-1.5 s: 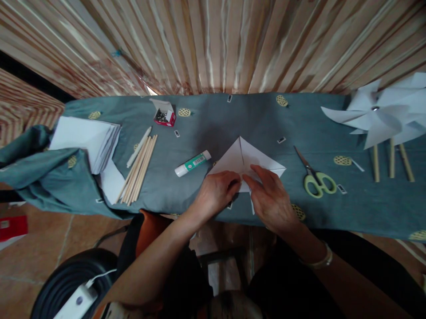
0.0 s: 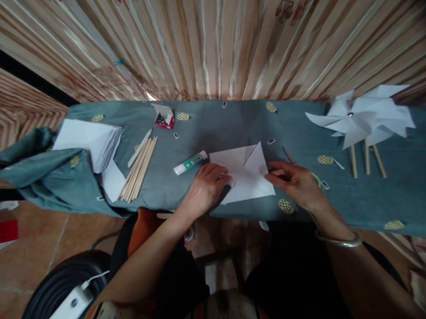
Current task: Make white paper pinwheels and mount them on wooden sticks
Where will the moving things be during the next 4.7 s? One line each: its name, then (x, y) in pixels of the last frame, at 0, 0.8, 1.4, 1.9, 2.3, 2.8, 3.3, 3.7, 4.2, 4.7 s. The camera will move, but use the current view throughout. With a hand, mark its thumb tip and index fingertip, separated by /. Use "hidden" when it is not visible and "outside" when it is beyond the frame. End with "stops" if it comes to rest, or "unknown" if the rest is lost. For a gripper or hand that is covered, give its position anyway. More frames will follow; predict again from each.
left hand: (225, 181)/(230, 179) (241, 205)/(242, 202) (240, 206)/(248, 198) (240, 205)/(244, 200) (240, 204)/(244, 199) (241, 205)/(243, 201) (240, 204)/(242, 202) (242, 206)/(242, 201) (236, 202)/(240, 198) (240, 198)/(242, 190)
right hand: (266, 176)/(266, 167) (267, 197)/(255, 193) (253, 188)/(251, 192) (251, 187)/(248, 190) (250, 187)/(248, 190) (249, 189)/(243, 186) (249, 190)/(238, 182) (248, 191)/(235, 183) (264, 168)/(258, 152) (271, 178)/(262, 173)

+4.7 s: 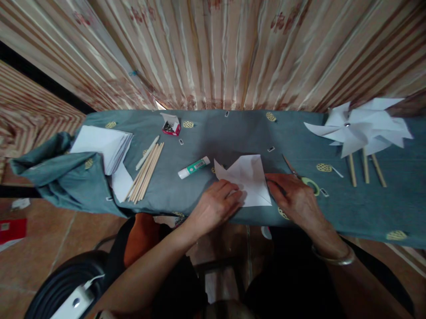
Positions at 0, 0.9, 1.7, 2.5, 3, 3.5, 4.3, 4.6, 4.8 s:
left hand: (240, 202)/(242, 194) (243, 209)/(244, 208) (230, 183)/(232, 173) (229, 184)/(232, 172) (229, 183)/(232, 171) (229, 183)/(232, 170) (238, 188)/(239, 185) stops
right hand: (270, 184)/(262, 178) (239, 186)/(237, 188) (248, 183)/(245, 185) (250, 187)/(237, 180) (249, 186)/(237, 180) (246, 186)/(237, 180) (250, 185)/(236, 180) (249, 185)/(236, 180) (258, 180)/(246, 173)

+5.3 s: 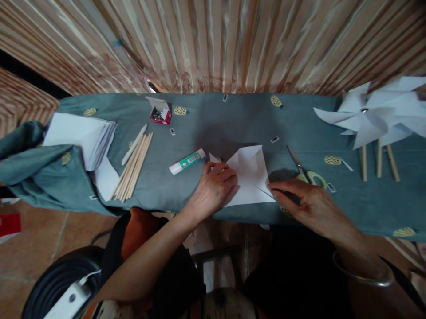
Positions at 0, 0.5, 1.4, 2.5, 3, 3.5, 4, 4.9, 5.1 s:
right hand: (273, 193)/(265, 188) (266, 198)/(259, 194) (276, 191)/(263, 185) (255, 192)/(253, 196) (269, 193)/(257, 185) (260, 190)/(252, 190) (246, 180)/(244, 182) (253, 193)/(252, 195) (252, 190)/(249, 193)

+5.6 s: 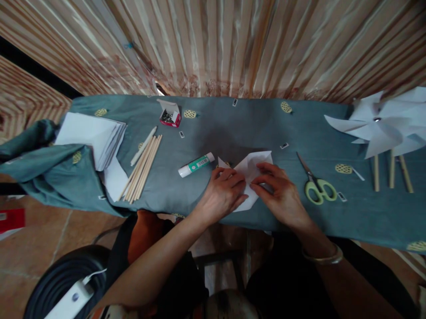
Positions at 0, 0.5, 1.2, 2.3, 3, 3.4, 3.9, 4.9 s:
right hand: (254, 184)/(252, 186) (254, 183)/(252, 186) (253, 183)/(248, 182) (259, 184)/(246, 181) (285, 182)/(279, 172) (266, 167)/(269, 161) (272, 175)/(265, 172) (264, 186)/(250, 178)

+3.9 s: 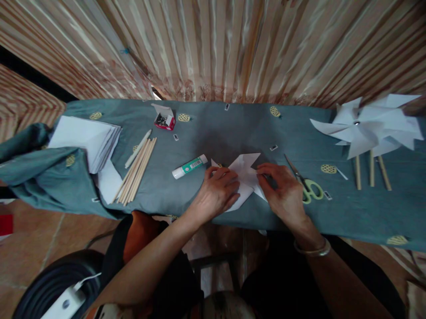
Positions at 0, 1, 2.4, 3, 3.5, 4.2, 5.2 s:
right hand: (261, 175)/(255, 173) (255, 186)/(242, 179) (259, 190)/(241, 180) (258, 189)/(238, 182) (256, 188)/(238, 181) (259, 172)/(255, 163) (241, 177)/(244, 178)

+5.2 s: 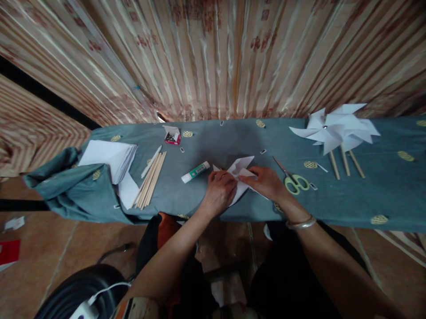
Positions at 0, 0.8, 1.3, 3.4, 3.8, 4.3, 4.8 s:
white paper pinwheel sheet: (240, 178) (239, 181) (240, 182) (247, 181) (255, 177) (245, 179) (248, 176)
left hand: (236, 188)/(239, 185) (236, 188)/(239, 186) (236, 188)/(238, 186) (232, 182)/(220, 162) (217, 161)/(224, 162) (244, 180)/(239, 176) (249, 177)/(242, 173)

